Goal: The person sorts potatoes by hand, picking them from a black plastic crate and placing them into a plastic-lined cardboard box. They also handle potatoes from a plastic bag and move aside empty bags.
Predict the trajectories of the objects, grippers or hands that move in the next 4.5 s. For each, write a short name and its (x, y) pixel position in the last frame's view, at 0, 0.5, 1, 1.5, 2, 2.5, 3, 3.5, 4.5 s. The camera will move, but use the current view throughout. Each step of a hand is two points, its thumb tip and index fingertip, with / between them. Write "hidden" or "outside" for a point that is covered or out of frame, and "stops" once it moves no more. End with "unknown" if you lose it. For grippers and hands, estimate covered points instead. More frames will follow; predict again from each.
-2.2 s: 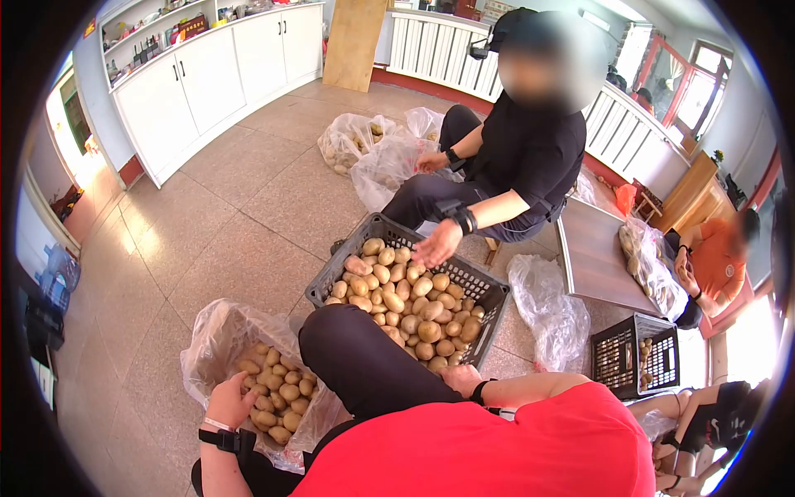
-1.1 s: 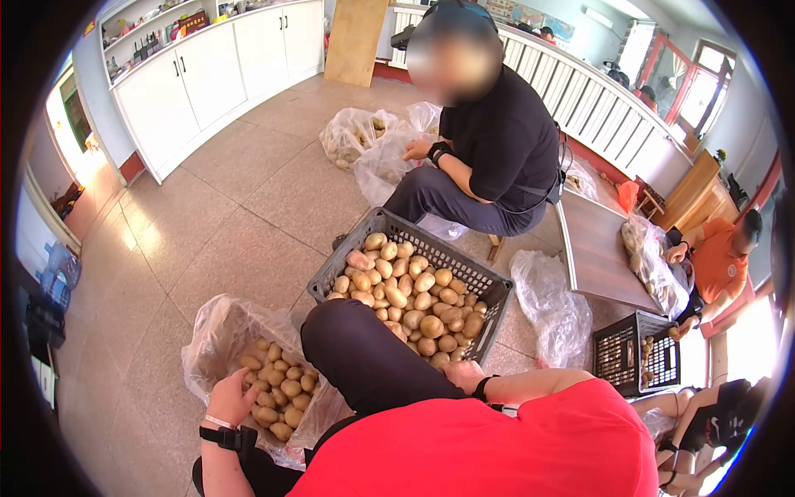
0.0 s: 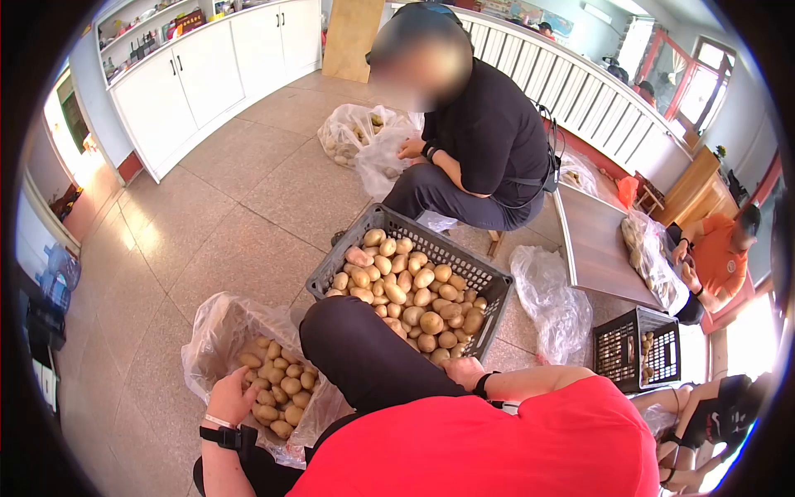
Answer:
oval yellow-brown potato: hidden hidden hidden hidden hidden (445, 291) (425, 277) (267, 312) (280, 425)
left hand: (257, 391)/(245, 370) (258, 391)/(245, 370) (256, 392)/(245, 372) (252, 398)/(241, 382) (253, 407)/(242, 390) (257, 377)/(248, 365) (229, 342)/(228, 330) (237, 358)/(222, 325) (278, 416)/(268, 407)
right hand: (444, 376)/(450, 371) (445, 373)/(448, 370) (444, 374)/(448, 369) (432, 362)/(435, 355) (441, 302)/(448, 287) (442, 295)/(449, 279) (425, 278)/(429, 267) (268, 308)/(270, 303) (424, 307)/(430, 301)

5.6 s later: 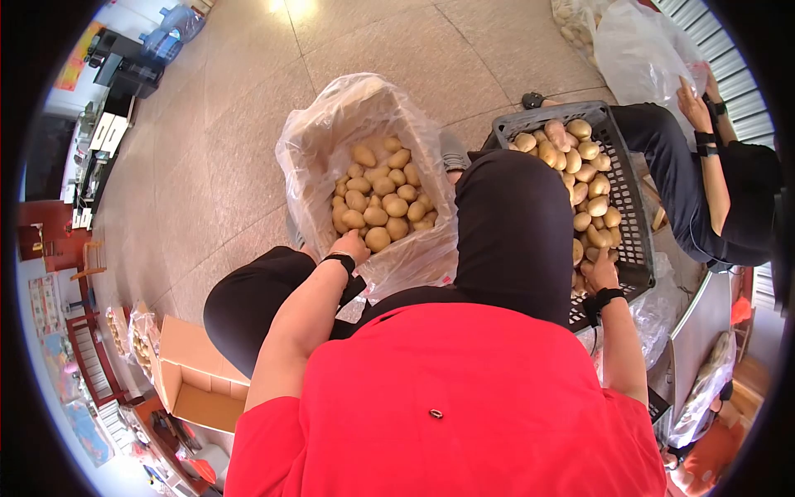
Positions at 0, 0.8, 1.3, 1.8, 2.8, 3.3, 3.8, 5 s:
round yellow-brown potato: hidden (573, 252) (573, 252) (572, 252) (448, 201) hidden hidden hidden
left hand: (367, 249)/(356, 234) (376, 248)/(365, 231) (374, 250)/(362, 240) (372, 230)/(360, 223) (463, 178)/(472, 149) (376, 224)/(366, 206) (372, 245)/(356, 230) (373, 238)/(352, 228)
right hand: (584, 267)/(602, 253) (595, 257)/(609, 251) (585, 266)/(603, 255) (579, 256)/(591, 255) (475, 231)/(480, 166) (583, 314)/(572, 317) (546, 381)/(548, 376) (643, 236)/(645, 238)

